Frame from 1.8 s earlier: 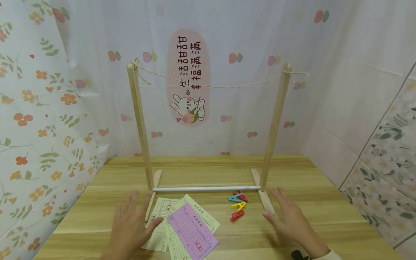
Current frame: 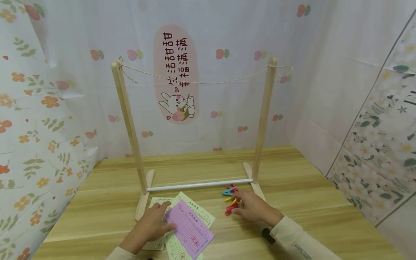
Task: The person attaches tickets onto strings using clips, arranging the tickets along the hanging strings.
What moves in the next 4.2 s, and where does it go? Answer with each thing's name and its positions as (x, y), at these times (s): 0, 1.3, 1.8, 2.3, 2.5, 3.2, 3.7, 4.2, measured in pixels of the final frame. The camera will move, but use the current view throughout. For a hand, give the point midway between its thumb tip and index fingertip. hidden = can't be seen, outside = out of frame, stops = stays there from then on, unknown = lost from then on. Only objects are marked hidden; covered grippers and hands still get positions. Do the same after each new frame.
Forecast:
purple paper ticket: (189, 229) (188, 228) (187, 227) (180, 223) (178, 221) (175, 209) (175, 201) (172, 191)
red plastic clip: (231, 209) (230, 210) (229, 206) (227, 201) (227, 198) (227, 192) (225, 187) (221, 181)
left hand: (174, 217) (175, 222) (175, 214) (174, 207) (173, 205) (172, 194) (172, 189) (169, 183)
right hand: (233, 208) (233, 213) (233, 209) (232, 204) (232, 202) (230, 196) (228, 192) (223, 187)

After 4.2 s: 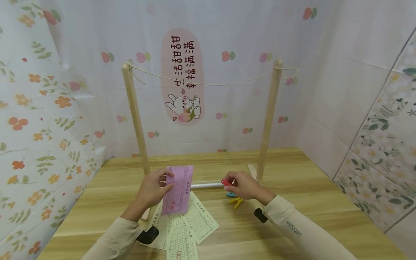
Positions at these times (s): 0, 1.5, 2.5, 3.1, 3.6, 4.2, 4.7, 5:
purple paper ticket: (177, 190) (175, 170) (174, 160) (173, 155) (173, 148) (172, 143) (172, 137) (169, 133)
red plastic clip: (226, 182) (221, 162) (217, 151) (213, 142) (211, 132) (207, 126) (202, 119) (200, 114)
left hand: (174, 183) (171, 166) (170, 155) (168, 148) (168, 141) (168, 137) (165, 131) (162, 127)
right hand: (227, 188) (221, 168) (217, 154) (212, 142) (210, 130) (207, 122) (201, 116) (199, 111)

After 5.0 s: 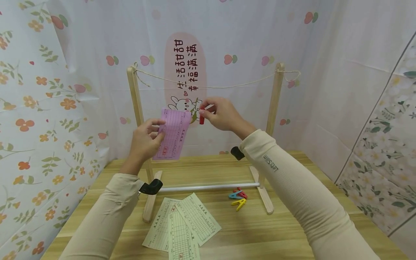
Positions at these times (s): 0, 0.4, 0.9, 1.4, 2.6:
purple paper ticket: (172, 134) (170, 132) (165, 128) (160, 122) (159, 111)
red plastic clip: (202, 116) (200, 111) (193, 102) (187, 93) (178, 72)
left hand: (165, 129) (161, 125) (157, 120) (152, 112) (150, 99)
right hand: (202, 113) (199, 107) (192, 98) (187, 87) (178, 62)

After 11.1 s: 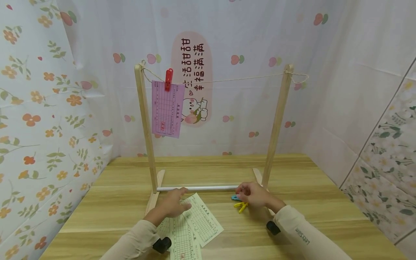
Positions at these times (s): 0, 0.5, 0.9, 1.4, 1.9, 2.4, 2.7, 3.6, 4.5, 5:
pale green paper ticket: (201, 219) (201, 219) (201, 219) (201, 219) (201, 219) (199, 216) (196, 216) (196, 213) (196, 207) (197, 205)
yellow plastic clip: (242, 206) (242, 206) (240, 206) (240, 206) (239, 205) (239, 205) (238, 205) (237, 199) (234, 191) (233, 188)
left hand: (193, 200) (197, 206) (197, 211) (194, 211) (195, 209) (194, 207) (190, 206) (193, 204) (196, 199) (196, 196)
right hand: (239, 196) (241, 207) (242, 210) (242, 210) (241, 208) (240, 208) (240, 207) (240, 201) (236, 194) (235, 190)

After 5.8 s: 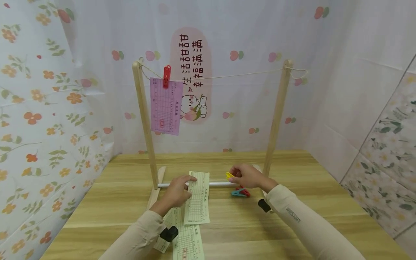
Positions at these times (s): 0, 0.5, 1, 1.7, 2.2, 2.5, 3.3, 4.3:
pale green paper ticket: (198, 197) (198, 195) (198, 190) (199, 182) (199, 179) (200, 176) (204, 168) (208, 155)
yellow plastic clip: (230, 176) (229, 173) (226, 170) (225, 164) (225, 159) (225, 156) (227, 151) (230, 139)
left hand: (195, 188) (196, 186) (197, 182) (197, 176) (198, 172) (199, 169) (202, 162) (203, 150)
right hand: (232, 180) (231, 177) (229, 173) (227, 165) (226, 161) (226, 158) (228, 153) (232, 141)

